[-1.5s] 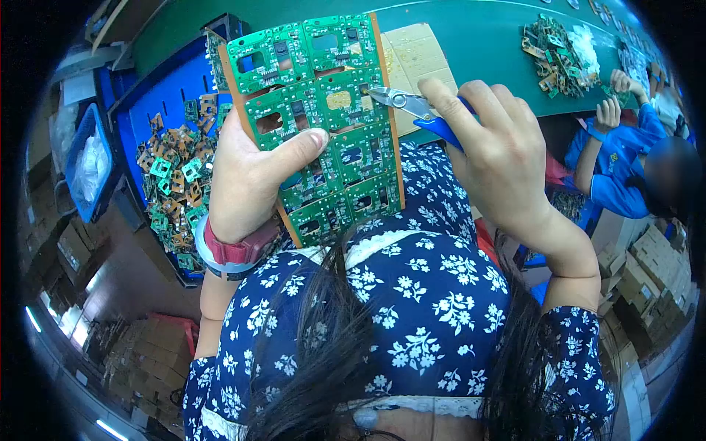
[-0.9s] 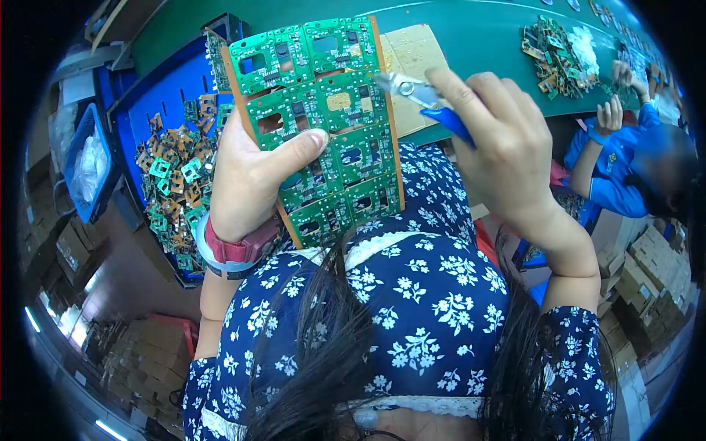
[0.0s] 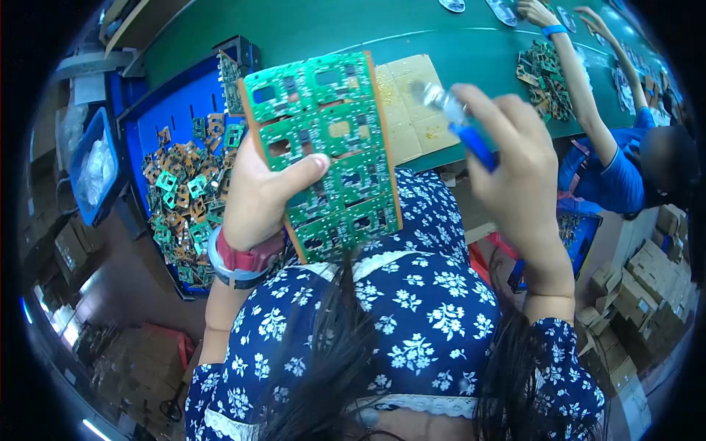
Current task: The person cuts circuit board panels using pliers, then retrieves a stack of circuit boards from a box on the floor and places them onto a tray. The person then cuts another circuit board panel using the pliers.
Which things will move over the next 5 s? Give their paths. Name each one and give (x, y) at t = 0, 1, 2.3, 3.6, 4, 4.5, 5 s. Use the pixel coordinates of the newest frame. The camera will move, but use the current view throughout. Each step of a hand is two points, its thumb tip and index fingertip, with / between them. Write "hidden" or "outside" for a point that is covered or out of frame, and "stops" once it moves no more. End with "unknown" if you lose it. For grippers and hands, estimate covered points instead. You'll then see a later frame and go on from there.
green circuit board panel: (325, 154) (326, 174) (331, 169) (331, 161) (320, 159) (316, 164) (313, 169)
blue-handled cutting pliers: (459, 121) (372, 201) (381, 194) (435, 150) (417, 179) (412, 182) (412, 187)
left hand: (322, 155)/(307, 105) (264, 131)/(314, 112) (270, 119)/(317, 113) (265, 106)/(307, 104) (247, 110)/(291, 104) (250, 112)/(290, 104) (249, 117)/(289, 108)
right hand: (475, 142)/(462, 93) (408, 201)/(370, 169) (414, 199)/(374, 164) (459, 163)/(442, 116) (445, 195)/(421, 153) (448, 190)/(414, 155) (445, 195)/(414, 158)

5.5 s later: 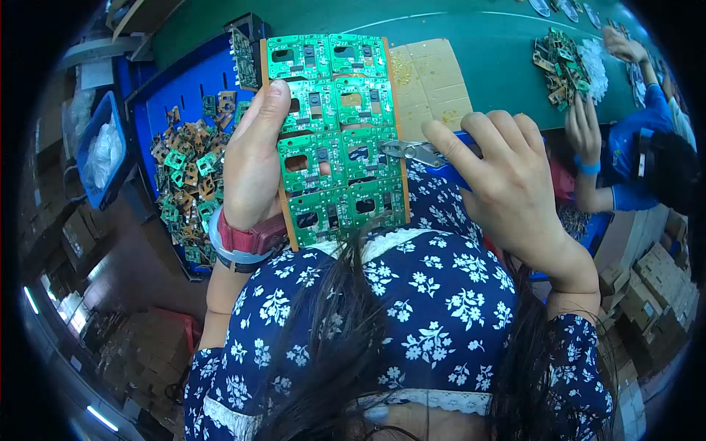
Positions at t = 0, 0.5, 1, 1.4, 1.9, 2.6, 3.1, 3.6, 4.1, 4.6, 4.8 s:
green circuit board panel: (336, 138) (336, 135) (338, 134) (345, 135) (323, 119) (313, 118) (316, 128) (328, 108) (315, 105) (329, 108) (333, 111)
blue-handled cutting pliers: (435, 159) (435, 158) (446, 70) (487, 97) (391, 172) (393, 188) (453, 81) (455, 150) (435, 172) (438, 179) (458, 176)
left hand: (273, 82)/(313, 81) (279, 80)/(310, 72) (289, 89)/(315, 76) (279, 85)/(312, 74) (243, 60)/(302, 50) (234, 67)/(289, 41) (239, 77)/(289, 65) (246, 53)/(300, 46) (229, 56)/(282, 44) (268, 55)/(305, 49) (261, 59)/(296, 52)
right hand: (475, 166)/(435, 125) (476, 166)/(445, 133) (461, 78)/(454, 69) (500, 121)/(491, 82) (428, 182)/(385, 136) (441, 188)/(388, 152) (467, 93)/(458, 76) (475, 162)/(455, 109) (467, 187)/(437, 143) (470, 189)/(452, 156) (486, 193)/(466, 154)

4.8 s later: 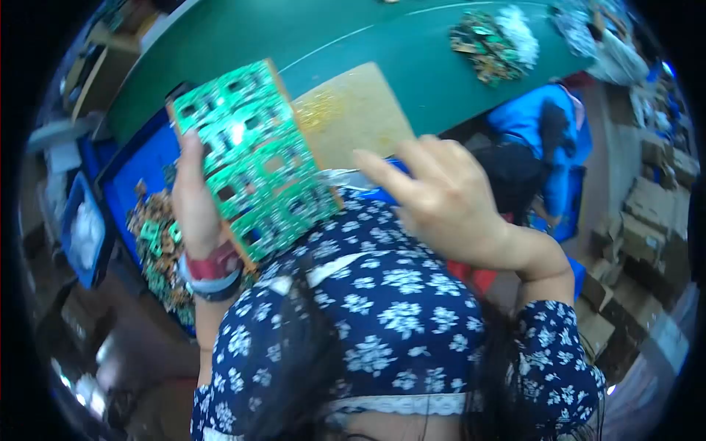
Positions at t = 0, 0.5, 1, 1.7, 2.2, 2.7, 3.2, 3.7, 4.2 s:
green circuit board panel: (255, 160) (241, 159) (241, 162) (239, 159) (257, 165) (276, 162) (284, 163) stops
blue-handled cutting pliers: (367, 183) (356, 193) (356, 190) (368, 96) (388, 109) (376, 128) (380, 144) (382, 144) (370, 140)
left hand: (186, 134)/(214, 118) (172, 131)/(209, 116) (170, 130)/(207, 113) (170, 133)/(200, 117) (211, 138)/(224, 117) (248, 152)/(240, 113) (261, 151)/(247, 113) (267, 145)/(252, 110) (260, 146)/(241, 109)
right hand: (403, 190)/(366, 162) (396, 188)/(345, 164) (396, 186)/(345, 164) (390, 107)/(372, 85) (402, 119)/(393, 103) (374, 150)/(367, 110) (384, 161)/(378, 126) (381, 164)/(379, 123) (361, 159)/(356, 126)

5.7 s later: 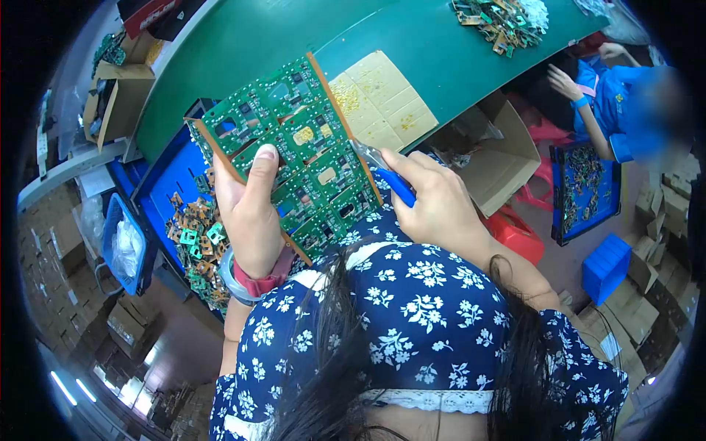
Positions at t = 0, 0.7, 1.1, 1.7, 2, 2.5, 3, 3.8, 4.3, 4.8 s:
green circuit board panel: (291, 154) (299, 149) (296, 150) (310, 130) (318, 133) (304, 135) (303, 133) (327, 72) (319, 157) (329, 155)
blue-handled cutting pliers: (384, 172) (438, 193) (427, 195) (424, 181) (444, 178) (435, 185) (428, 187) (462, 90) (391, 48) (420, 124)
left hand: (263, 144)/(247, 116) (258, 129)/(258, 104) (252, 130)/(249, 103) (272, 113)/(253, 91) (272, 105)/(271, 83) (255, 109)/(254, 87) (266, 112)/(261, 92) (359, 147)/(320, 72) (268, 88)/(304, 56) (295, 96)/(311, 66)
right hand: (398, 190)/(385, 158) (447, 207)/(444, 176) (424, 215)/(417, 179) (436, 197)/(430, 162) (442, 198)/(435, 162) (432, 208)/(417, 173) (441, 202)/(423, 168) (457, 79)/(429, 64) (368, 93)/(358, 52) (409, 158)/(402, 112)

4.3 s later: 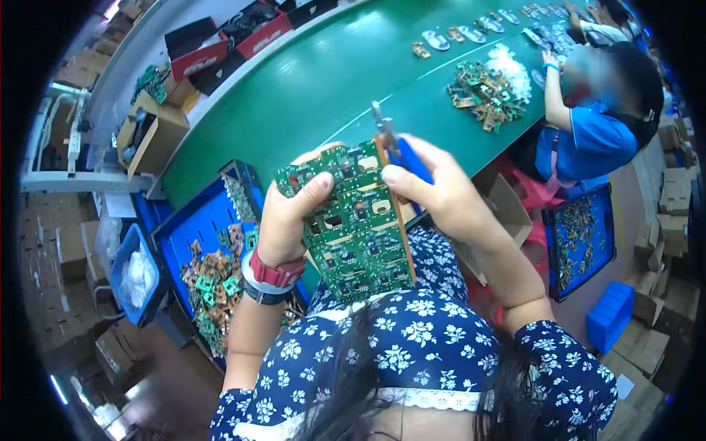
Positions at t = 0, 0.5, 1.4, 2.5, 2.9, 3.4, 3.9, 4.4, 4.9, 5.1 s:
green circuit board panel: (347, 220) (354, 220) (352, 220) (356, 223) (354, 227) (355, 224) (359, 229) (361, 226) (336, 237) (334, 242)
blue-handled cutting pliers: (397, 147) (416, 200) (479, 211) (429, 246) (433, 264) (429, 265) (440, 262) (473, 204) (339, 147) (321, 168)
left hand: (321, 170)/(339, 147) (335, 177)/(343, 155) (333, 172)/(341, 165) (335, 173)/(343, 169) (326, 175)/(336, 171) (333, 172)/(341, 169) (334, 176)/(346, 171) (337, 185)/(347, 170) (314, 200)/(317, 174) (303, 204)/(304, 177)
right hand: (382, 178)/(376, 148) (408, 224)/(404, 191) (477, 230)/(482, 207) (430, 263)/(424, 233) (433, 280)/(424, 252) (439, 283)/(429, 249) (440, 278)/(427, 258) (465, 218)/(468, 193) (331, 184)/(328, 156) (320, 187)/(310, 165)

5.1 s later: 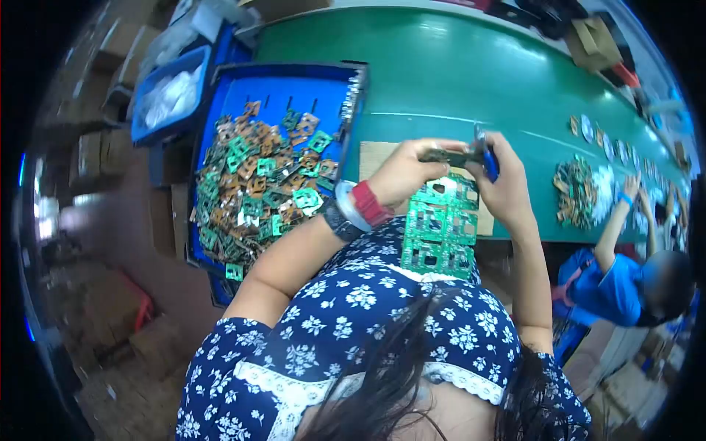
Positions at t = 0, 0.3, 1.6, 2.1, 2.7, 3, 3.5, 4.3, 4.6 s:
green circuit board panel: (443, 215) (413, 195) (347, 195) (368, 204) (360, 199) (365, 201) (353, 206) (298, 213) (332, 229)
blue-handled cutting pliers: (485, 153) (433, 116) (379, 145) (396, 163) (411, 161) (418, 160) (402, 172) (343, 168) (404, 173)
narrow green circuit board piece: hidden hidden hidden hidden (394, 195) (399, 198) (383, 206) (327, 188) (390, 201)
left hand: (451, 166)/(461, 144) (400, 153)/(409, 132) (328, 168)/(329, 155) (364, 186)/(360, 167) (374, 176)/(376, 163) (382, 177)/(384, 164) (367, 192)/(369, 173) (296, 204)/(301, 191) (332, 224)/(334, 205)
right hand: (470, 165)/(479, 142) (420, 141)/(425, 118) (354, 173)/(353, 159) (375, 187)/(383, 169) (392, 173)/(394, 164) (396, 181)/(401, 163) (382, 193)/(386, 174) (327, 183)/(323, 178) (392, 192)/(381, 185)

